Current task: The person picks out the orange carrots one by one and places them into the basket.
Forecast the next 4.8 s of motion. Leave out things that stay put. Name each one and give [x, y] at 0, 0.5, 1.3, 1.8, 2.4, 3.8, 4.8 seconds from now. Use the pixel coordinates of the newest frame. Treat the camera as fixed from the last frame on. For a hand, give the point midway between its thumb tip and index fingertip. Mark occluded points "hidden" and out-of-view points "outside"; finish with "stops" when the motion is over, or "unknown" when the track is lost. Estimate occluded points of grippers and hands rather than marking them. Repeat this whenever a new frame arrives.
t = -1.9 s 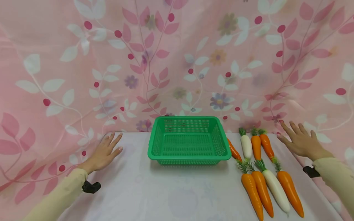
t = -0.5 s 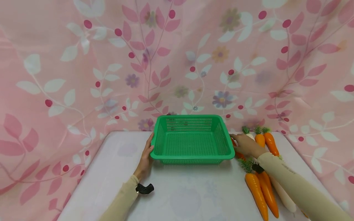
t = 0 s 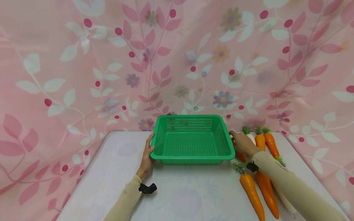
small dark orange carrot: [240, 153] [238, 151] [235, 146] [235, 141] [235, 131] [198, 130] [179, 137]
light orange carrot: [252, 195] [244, 196] stops
right hand: [228, 140] [228, 139] [231, 137] [235, 133] [235, 123] [199, 123] [181, 130]

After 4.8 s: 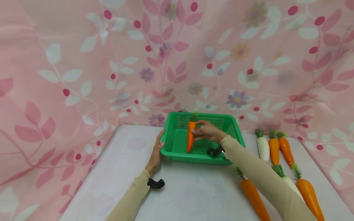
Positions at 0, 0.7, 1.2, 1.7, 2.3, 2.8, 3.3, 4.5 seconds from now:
small dark orange carrot: [191, 135] [184, 137] [181, 140] stops
right hand: [192, 128] [185, 131] [182, 133] [180, 136] [180, 137] [179, 137] [179, 137] [234, 135]

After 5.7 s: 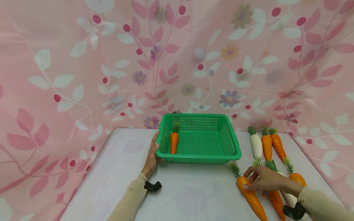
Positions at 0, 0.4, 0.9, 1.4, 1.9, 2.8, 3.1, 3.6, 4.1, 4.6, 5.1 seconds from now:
light orange carrot: [251, 196] [252, 194] [251, 190] [254, 183] [261, 165] [242, 142] [229, 139] [210, 136] [194, 138] [187, 139] [181, 141]
right hand: [244, 183] [242, 182] [246, 177] [252, 170] [263, 152] [241, 131] [228, 128] [210, 126] [195, 130] [187, 131] [182, 134]

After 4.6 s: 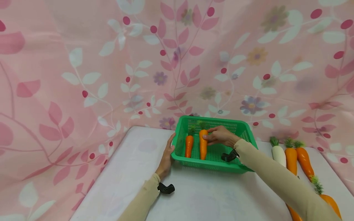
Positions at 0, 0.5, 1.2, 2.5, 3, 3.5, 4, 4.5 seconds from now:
light orange carrot: [204, 144] [197, 145] [197, 146] [198, 147] stops
right hand: [204, 135] [198, 138] [197, 140] [203, 140] [232, 124] [279, 136] [293, 151] [292, 152]

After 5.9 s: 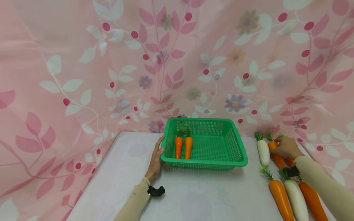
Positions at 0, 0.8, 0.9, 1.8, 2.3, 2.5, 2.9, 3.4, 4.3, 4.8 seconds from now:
orange carrot: [277, 153] [269, 142] [266, 141] [244, 136] [239, 132] [232, 133] [220, 135] [207, 139] [198, 144] [199, 145]
right hand: [274, 148] [269, 135] [267, 134] [245, 128] [240, 123] [232, 124] [221, 126] [208, 131] [200, 138] [199, 139]

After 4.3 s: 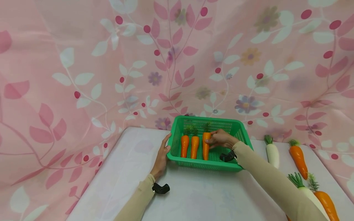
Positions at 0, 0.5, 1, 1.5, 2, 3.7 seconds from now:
right hand: [207, 138] [207, 139] [206, 141] [205, 141] [204, 142] [281, 135]

